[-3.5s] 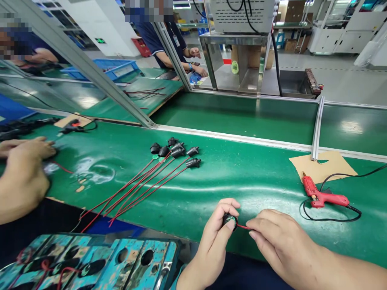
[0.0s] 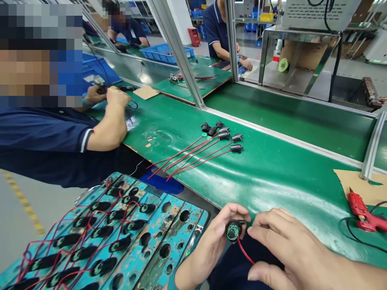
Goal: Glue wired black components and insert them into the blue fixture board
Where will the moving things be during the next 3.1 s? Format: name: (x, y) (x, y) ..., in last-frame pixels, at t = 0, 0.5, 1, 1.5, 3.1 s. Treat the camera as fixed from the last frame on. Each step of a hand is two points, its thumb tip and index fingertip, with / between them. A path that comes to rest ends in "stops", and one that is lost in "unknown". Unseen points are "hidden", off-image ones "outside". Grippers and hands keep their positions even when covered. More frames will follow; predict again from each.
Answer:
black component with red wire: (233, 231) (249, 238) (259, 233) (261, 228) (257, 212)
left hand: (226, 221)/(248, 215) (221, 232)/(266, 209) (240, 236)/(268, 199) (239, 224)/(269, 197) (258, 211)/(263, 212)
right hand: (248, 264)/(245, 237) (251, 255)/(246, 243) (266, 242)/(260, 247) (270, 238)/(258, 236) (285, 243)/(278, 234)

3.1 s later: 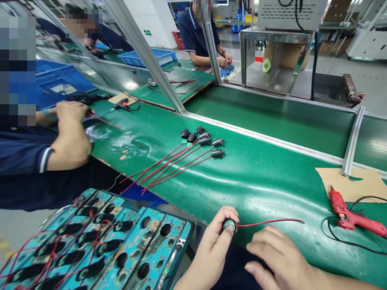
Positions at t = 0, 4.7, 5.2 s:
black component with red wire: (218, 154) (219, 171) (234, 197)
left hand: (231, 225)/(236, 226) (196, 192)/(206, 186) (228, 196)/(232, 186)
right hand: (252, 263)/(247, 251) (215, 173)/(211, 170) (237, 200)/(229, 191)

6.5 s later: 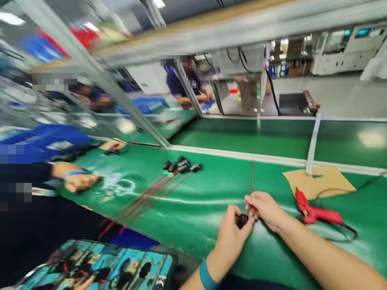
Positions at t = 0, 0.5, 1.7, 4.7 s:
black component with red wire: (242, 220) (246, 230) (243, 242) (234, 226)
left hand: (251, 221)/(242, 221) (253, 233)/(249, 224) (250, 246)/(252, 237) (243, 223)/(249, 218)
right hand: (242, 198)/(247, 208) (258, 221)/(254, 204) (258, 250)/(235, 239) unknown

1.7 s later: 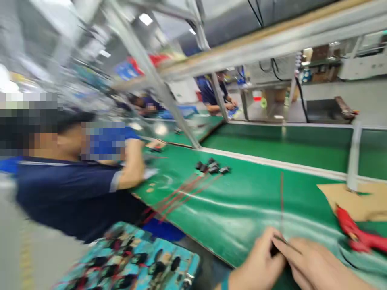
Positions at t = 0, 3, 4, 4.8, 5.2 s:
black component with red wire: (276, 246) (267, 228) (281, 241) (286, 250) (287, 253)
red hot glue gun: (358, 233) hidden (362, 266) outside outside
left hand: (284, 253)/(285, 244) (278, 227)/(281, 222) (285, 243)/(291, 232) (284, 234)/(296, 242) (286, 230)/(295, 243)

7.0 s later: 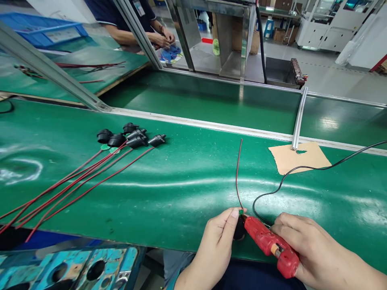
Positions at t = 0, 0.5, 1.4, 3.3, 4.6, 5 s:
black component with red wire: (240, 227) (237, 229) (236, 232) (240, 214) (242, 238) (240, 232)
red hot glue gun: (270, 244) (264, 250) (265, 250) (338, 206) (302, 176) (302, 176)
left hand: (240, 210)/(249, 217) (237, 211)/(240, 226) (239, 211)/(238, 227) (242, 195)/(242, 208) (244, 212)/(246, 228) (240, 211)/(243, 227)
right hand: (278, 246)/(280, 257) (281, 249)/(268, 246) (283, 247)/(265, 239) (331, 214)/(322, 203) (254, 219)/(254, 231) (315, 280)/outside

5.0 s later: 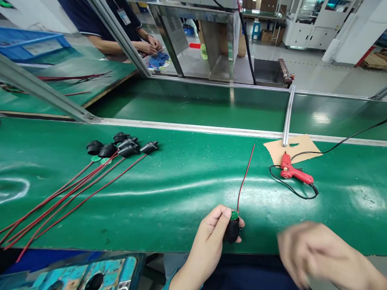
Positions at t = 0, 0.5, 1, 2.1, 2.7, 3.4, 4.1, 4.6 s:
black component with red wire: (233, 228) (237, 237) (227, 222) (242, 233) (240, 235) (236, 235) (232, 232) (224, 225)
left hand: (232, 208)/(237, 223) (239, 218)/(239, 234) (226, 205)/(231, 218) (244, 234)/(247, 228) (244, 237)/(246, 232) (243, 233)/(244, 227) (238, 230)/(240, 216) (231, 223)/(229, 212)
right hand: (295, 258)/(303, 272) (239, 219)/(243, 226) (299, 271)/(315, 287) (251, 235)/(257, 238) (248, 245)/(253, 246) (253, 247)/(245, 237) (254, 237)/(251, 246) (247, 239)/(239, 235)

